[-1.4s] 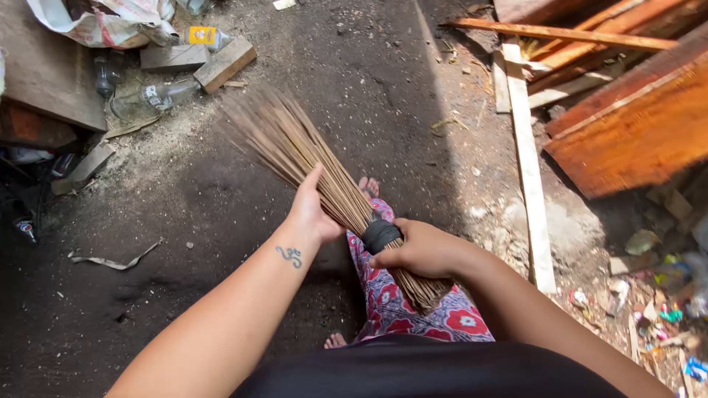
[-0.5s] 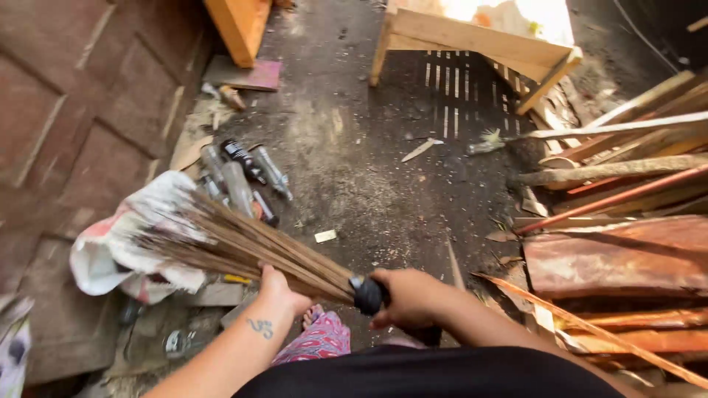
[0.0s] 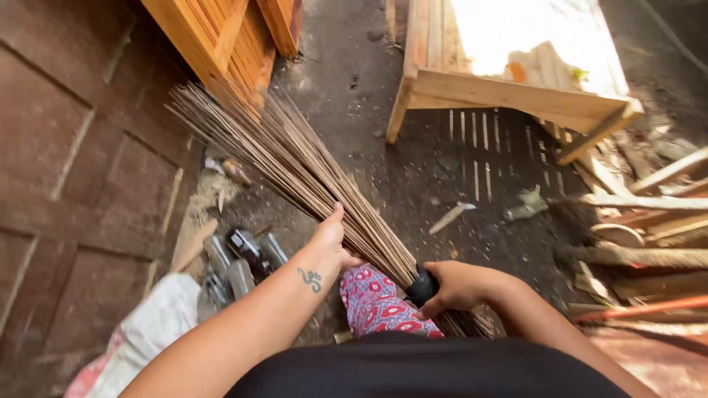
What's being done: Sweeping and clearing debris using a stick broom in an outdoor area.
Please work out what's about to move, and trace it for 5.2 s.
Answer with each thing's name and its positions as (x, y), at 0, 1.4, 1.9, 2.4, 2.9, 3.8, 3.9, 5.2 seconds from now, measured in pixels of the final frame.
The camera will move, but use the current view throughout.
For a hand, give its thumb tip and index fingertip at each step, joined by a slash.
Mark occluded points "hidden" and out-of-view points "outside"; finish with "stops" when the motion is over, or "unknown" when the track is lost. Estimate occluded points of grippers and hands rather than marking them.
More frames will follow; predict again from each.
stick broom with black binding: (337, 208) outside outside outside outside outside outside outside
left hand: (338, 199)/(360, 213) outside outside outside outside outside outside outside
right hand: (421, 314)/(416, 279) outside outside outside outside outside outside outside

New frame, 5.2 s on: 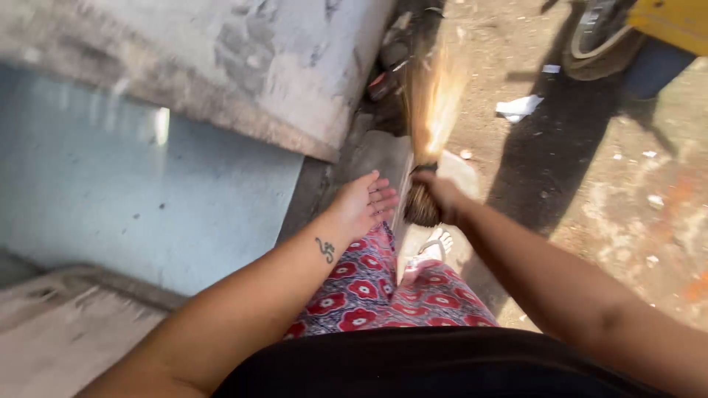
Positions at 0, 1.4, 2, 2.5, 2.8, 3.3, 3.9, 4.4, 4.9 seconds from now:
stick broom with black binding: (429, 138) (558, 66) outside outside outside (552, 25) (559, 287) (571, 309) outside
left hand: (378, 177)/(390, 188) (590, 35)/(595, 46) outside/(567, 5) outside outside (549, 57)/(551, 83) (564, 317)/(530, 324) (580, 321)/(553, 320) outside
right hand: (418, 179)/(412, 185) (582, 47)/(568, 36) outside outside outside (545, 62)/(523, 76) (530, 288)/(518, 274) (566, 310)/(552, 292) (598, 389)/(595, 372)

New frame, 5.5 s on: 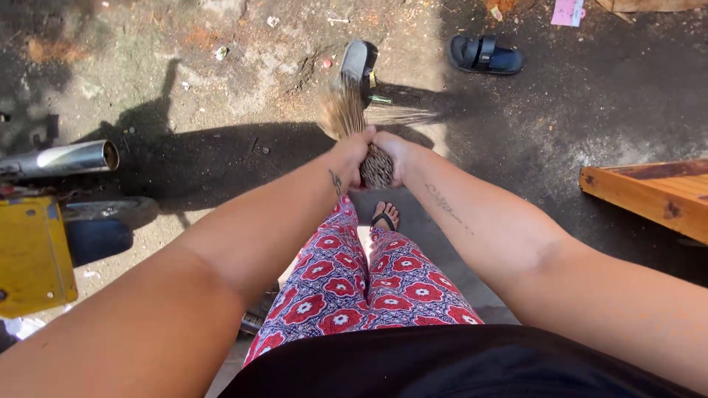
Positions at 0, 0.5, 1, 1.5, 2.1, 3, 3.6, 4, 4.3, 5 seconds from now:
stick broom with black binding: (356, 127) (402, 179) (304, 117) (317, 77) outside outside outside outside outside outside
black slide sandal: (356, 69) (392, 142) (474, 154) stops
left hand: (376, 125)/(386, 143) (396, 179)/(396, 204) (340, 134)/(331, 153) (339, 85)/(341, 106) outside outside outside outside outside/(472, 1) outside/(488, 9)
right hand: (362, 131)/(347, 149) (385, 174)/(365, 179) (328, 137)/(315, 153) (327, 82)/(321, 100) (675, 7)/(660, 28) outside outside outside outside outside

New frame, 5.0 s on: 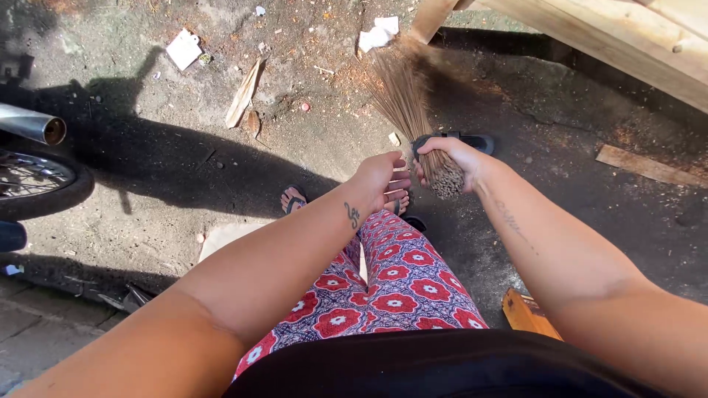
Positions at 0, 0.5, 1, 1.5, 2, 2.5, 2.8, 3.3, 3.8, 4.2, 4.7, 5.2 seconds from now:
stick broom with black binding: (418, 127) (330, 166) (281, 188) (184, 177) (90, 205) (41, 170) (94, 207) outside outside outside outside outside
long dry leaf: (243, 93) (243, 93) (243, 93) outside outside stops
left hand: (397, 154)/(405, 166) (346, 165)/(362, 184) (274, 184)/(282, 200) (180, 187)/(200, 207) (100, 211)/(130, 217) (46, 185)/(79, 181) (59, 188)/(93, 185) (1, 181)/(71, 169) (39, 116)/(114, 108) (8, 109)/(103, 101) (34, 111)/(133, 130) (16, 140)/(103, 161)
right hand: (422, 149)/(418, 163) (336, 179)/(325, 192) (267, 189)/(246, 199) (175, 190)/(151, 193) (122, 208)/(126, 243) (78, 195)/(93, 206) (99, 204)/(104, 220) (93, 245)/(112, 202) (24, 136)/(113, 97) outside/(93, 96) (84, 37)/(167, 57) (85, 20)/(173, 64)

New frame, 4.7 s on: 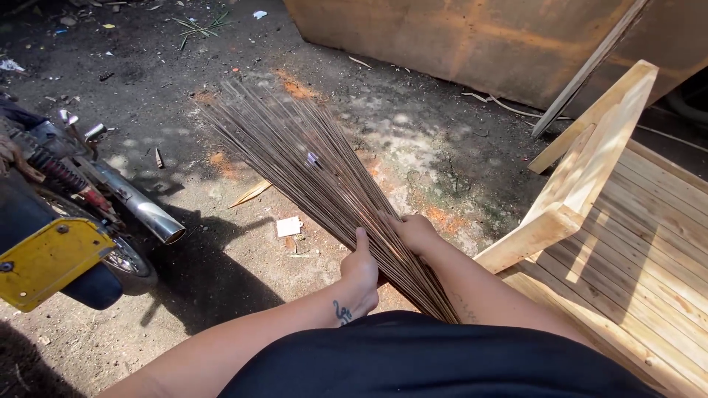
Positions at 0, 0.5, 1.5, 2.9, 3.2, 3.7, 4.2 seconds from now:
stick broom with black binding: (337, 210) (338, 220) (340, 230) (349, 225) (356, 237) (370, 230) (362, 204)
left hand: (356, 233)/(375, 259) (354, 241)/(380, 266) (341, 244)/(369, 250) (335, 243)/(366, 260) (343, 251)/(370, 271) (354, 221)/(371, 242) (370, 220)/(375, 231)
right hand: (382, 215)/(396, 235) (403, 213)/(402, 239) (372, 230)/(377, 255) (376, 212)/(385, 225) (388, 225)/(392, 233) (377, 228)/(387, 256) (395, 201)/(409, 223)

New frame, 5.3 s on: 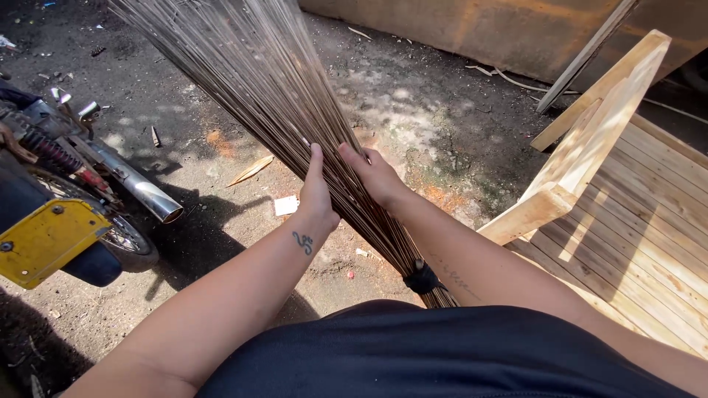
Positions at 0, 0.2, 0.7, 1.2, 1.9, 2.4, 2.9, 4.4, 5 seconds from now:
stick broom with black binding: (321, 149) (329, 145) (338, 187) (331, 197) (346, 231) (308, 174) (272, 149) (376, 172) (444, 156)
pink and white card tag: (287, 206) (287, 206) (287, 206) (287, 206) (287, 206) (287, 206) (228, 114) (223, 147) (223, 147)
long dry leaf: (251, 170) (251, 170) (251, 170) (251, 170) (251, 170) (251, 170) (242, 110) (261, 153) (261, 153)
left hand: (314, 145)/(340, 156) (317, 134)/(346, 161) (342, 183)/(363, 203) (306, 162)/(327, 182) (351, 215)/(358, 226) (308, 173)/(311, 193) (287, 166)/(278, 174) (378, 163)/(378, 177) (439, 147)/(439, 160)
right hand: (348, 149)/(351, 164) (340, 159)/(365, 152) (369, 185)/(374, 204) (413, 286)/(415, 290) (349, 216)/(333, 220) (299, 179)/(289, 183) (276, 179)/(270, 185) (374, 164)/(364, 169) (432, 158)/(421, 159)

